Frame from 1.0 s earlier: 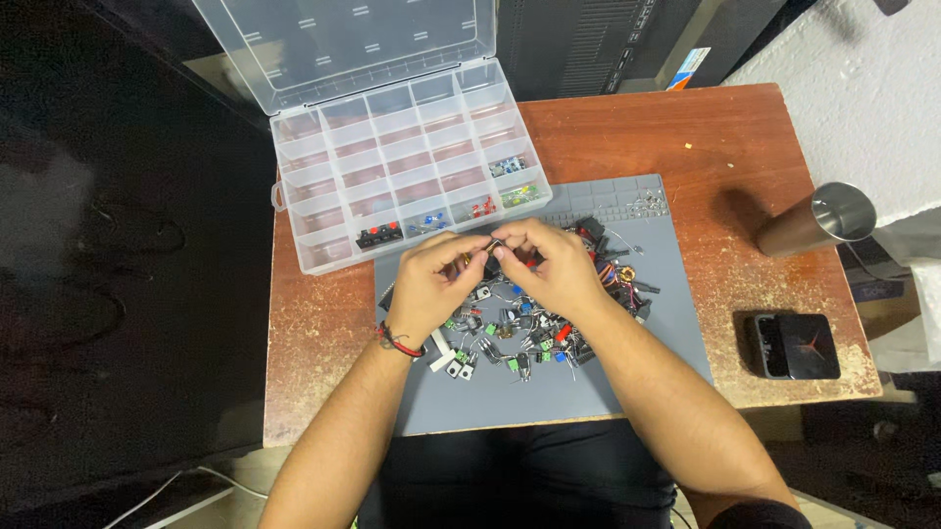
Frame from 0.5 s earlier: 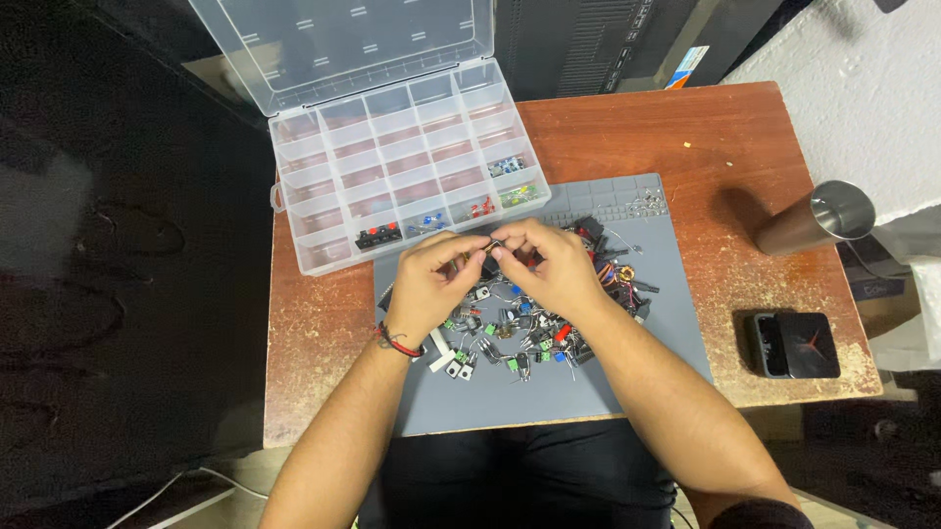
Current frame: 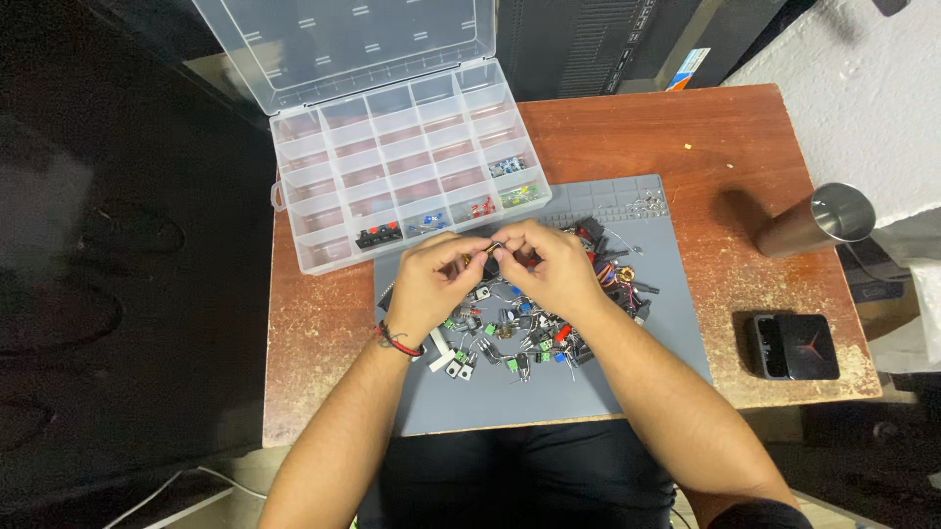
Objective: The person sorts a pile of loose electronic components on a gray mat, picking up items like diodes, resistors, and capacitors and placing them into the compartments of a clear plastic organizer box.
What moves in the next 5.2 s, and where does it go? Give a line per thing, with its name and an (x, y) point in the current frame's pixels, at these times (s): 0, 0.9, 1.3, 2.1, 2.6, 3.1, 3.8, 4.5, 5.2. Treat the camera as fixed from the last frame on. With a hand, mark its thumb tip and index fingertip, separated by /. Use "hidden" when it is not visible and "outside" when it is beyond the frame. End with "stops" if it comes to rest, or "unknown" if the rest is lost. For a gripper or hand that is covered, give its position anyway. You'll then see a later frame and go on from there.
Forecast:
small black circuit module with brass connector: (494, 247) (495, 247) (492, 247) (543, 162) (522, 156) stops
left hand: (482, 255)/(490, 244) (481, 253)/(488, 240) (481, 254)/(483, 239) (460, 238)/(466, 228) (463, 237)/(469, 230) (464, 242)/(472, 235) (472, 253)/(483, 245) stops
right hand: (500, 254)/(499, 243) (499, 257)/(500, 242) (496, 256)/(498, 243) (556, 170)/(563, 154) (525, 159)/(528, 154) (603, 174)/(602, 168) (623, 188)/(641, 190) (622, 189)/(635, 206) (593, 210)/(608, 221)

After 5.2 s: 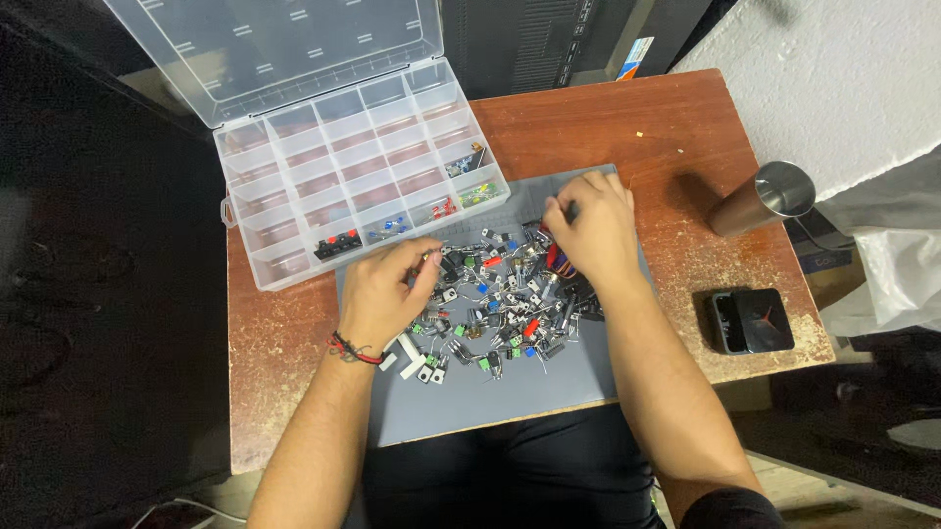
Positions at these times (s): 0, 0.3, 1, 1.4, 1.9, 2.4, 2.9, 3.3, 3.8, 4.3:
left hand: (433, 257)/(439, 249) (434, 258)/(441, 250) (434, 258)/(441, 250) (433, 258)/(442, 249) (431, 258)/(439, 249) (418, 248)/(421, 242) (319, 232)/(357, 247) (340, 248)/(367, 280) (325, 271)/(354, 291) (348, 263)/(379, 273)
right hand: (550, 203)/(565, 213) (530, 213)/(543, 222) (539, 200)/(555, 215) (538, 205)/(554, 217) (521, 226)/(523, 222) (490, 267)/(482, 244) (489, 256)/(486, 242) (484, 252)/(481, 247) stops

